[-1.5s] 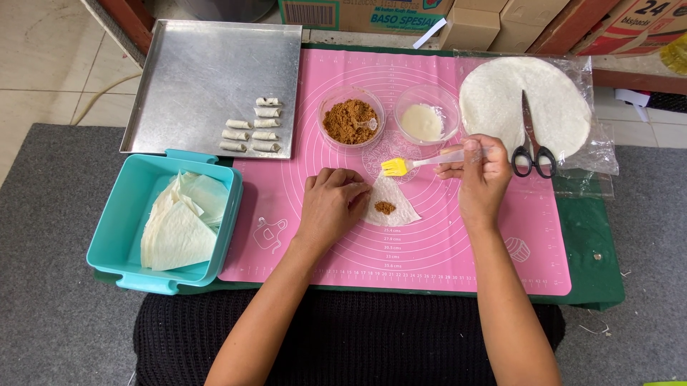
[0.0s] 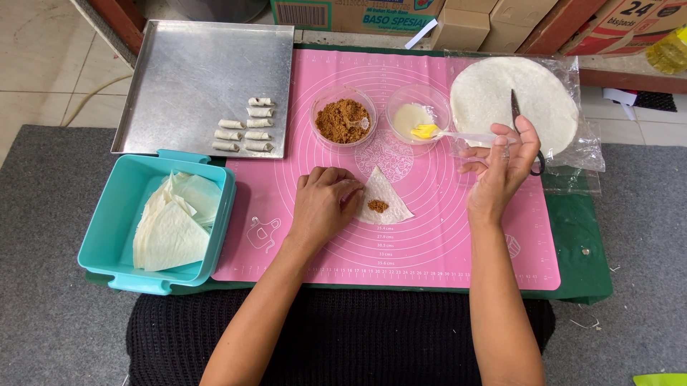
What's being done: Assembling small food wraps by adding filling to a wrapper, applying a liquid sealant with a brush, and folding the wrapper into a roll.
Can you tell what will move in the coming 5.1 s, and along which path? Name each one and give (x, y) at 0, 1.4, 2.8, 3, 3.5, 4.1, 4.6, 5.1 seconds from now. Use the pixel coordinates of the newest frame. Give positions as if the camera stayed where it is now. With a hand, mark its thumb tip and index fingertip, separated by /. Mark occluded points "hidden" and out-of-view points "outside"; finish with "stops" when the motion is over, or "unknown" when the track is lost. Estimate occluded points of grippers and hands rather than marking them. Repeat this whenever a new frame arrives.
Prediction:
left hand: (356, 197)/(359, 188) (352, 226)/(349, 207) (373, 215)/(377, 210) (374, 214)/(379, 210) (375, 214)/(380, 209) (371, 210)/(377, 195) (366, 209)/(374, 202) (365, 213)/(375, 204)
right hand: (504, 137)/(522, 120) (381, 223)/(380, 220) (379, 230)/(374, 223) (380, 231)/(374, 224) (385, 232)/(375, 225) (384, 223)/(380, 215) stops

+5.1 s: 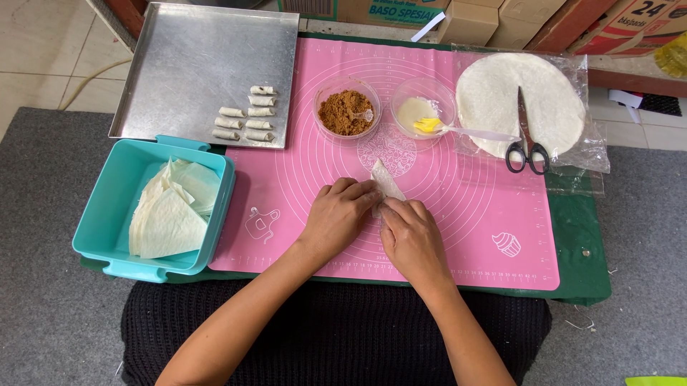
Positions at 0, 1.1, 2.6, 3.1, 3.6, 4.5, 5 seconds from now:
right hand: (386, 221)/(380, 211) (417, 210)/(418, 200) (387, 209)/(381, 205) (389, 213)/(382, 209) (392, 211)/(386, 205) (389, 194)/(386, 186) (390, 197)/(385, 188)

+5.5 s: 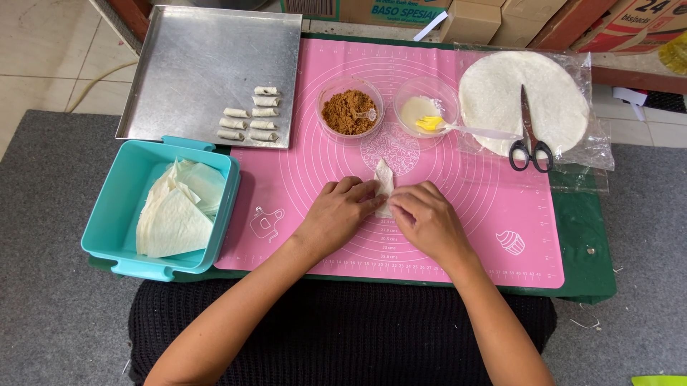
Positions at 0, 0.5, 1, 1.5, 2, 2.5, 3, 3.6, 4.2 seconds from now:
left hand: (366, 209)/(380, 203) (369, 210)/(381, 204) (380, 216)/(382, 201) (373, 206)/(380, 199) (377, 204)/(381, 190) (377, 204)/(378, 198) (377, 203)/(379, 197) (378, 201)/(378, 195) (377, 192)/(372, 188)
right hand: (392, 208)/(387, 206) (389, 216)/(387, 215) (390, 208)/(389, 208) (392, 208)/(387, 202) (391, 201)/(388, 193) (398, 203)/(394, 198) (395, 205)/(397, 205) (394, 201)/(392, 200) (392, 195)/(392, 192)

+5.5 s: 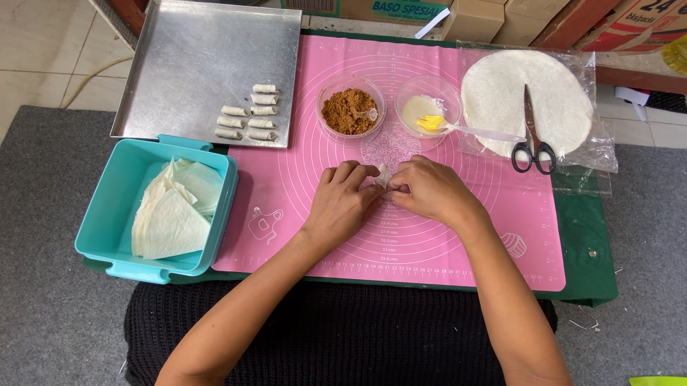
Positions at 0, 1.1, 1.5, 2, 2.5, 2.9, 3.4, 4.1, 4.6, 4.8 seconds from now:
left hand: (376, 200)/(376, 192) (377, 198)/(375, 194) (377, 196)/(376, 192) (377, 195)/(376, 189) (377, 195)/(376, 192) (378, 196)/(376, 191) (379, 192)/(377, 186) (378, 186)/(378, 182) (377, 182)/(378, 178) (379, 180)/(378, 175)
right hand: (396, 199)/(398, 201) (391, 204)/(398, 201) (393, 199)/(394, 199) (393, 195)/(394, 191) (391, 198)/(397, 199) (391, 196)/(395, 196) (389, 194)/(396, 193) (394, 186)/(393, 186) stops

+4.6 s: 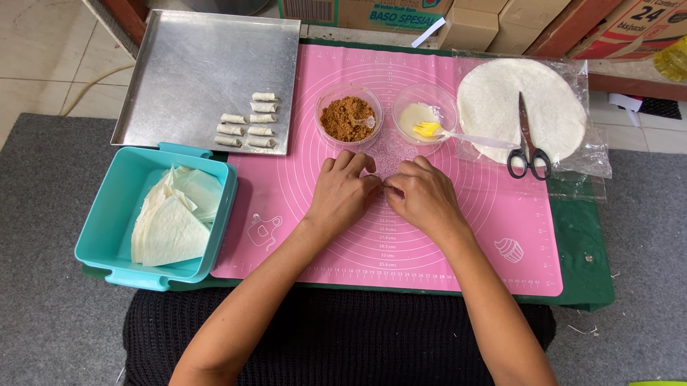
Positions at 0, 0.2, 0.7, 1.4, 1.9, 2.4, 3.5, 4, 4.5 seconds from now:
wrapper with brown filling: (383, 183) (382, 182) (383, 178) (385, 188) (380, 191) (282, 140) (233, 103) (233, 102) (243, 107)
left hand: (375, 190)/(376, 185) (377, 187)/(376, 183) (377, 180)/(376, 178) (373, 191)/(375, 188) (366, 193)/(367, 183) (268, 145)/(269, 133) (208, 108)/(222, 95) (208, 106)/(224, 94) (156, 161)/(166, 153)
right hand: (389, 192)/(392, 190) (389, 189)/(393, 190) (390, 184)/(391, 182) (392, 197)/(391, 190) (387, 201)/(386, 192) (281, 148)/(286, 141) (232, 99)/(239, 103) (234, 92)/(234, 97) (203, 153)/(204, 153)

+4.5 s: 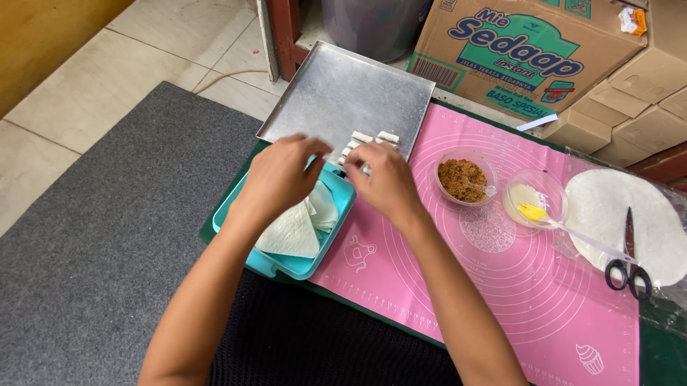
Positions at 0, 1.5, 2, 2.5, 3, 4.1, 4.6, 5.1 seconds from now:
plain triangular wrapper: hidden (482, 241) (480, 264) (472, 269) (478, 268) (476, 266) stops
left hand: (318, 162)/(324, 157) (461, 235)/(467, 232) (455, 276)/(461, 276) (453, 254)/(452, 244) (461, 259)/(472, 246) (460, 259)/(470, 242) (466, 204)/(458, 190) (449, 177)/(442, 165)
right hand: (346, 165)/(347, 165) (508, 238)/(506, 237) (500, 292)/(503, 287) (487, 259)/(487, 259) (490, 259)/(492, 246) (489, 266)/(492, 258) (511, 209)/(515, 201) (498, 192)/(499, 197)

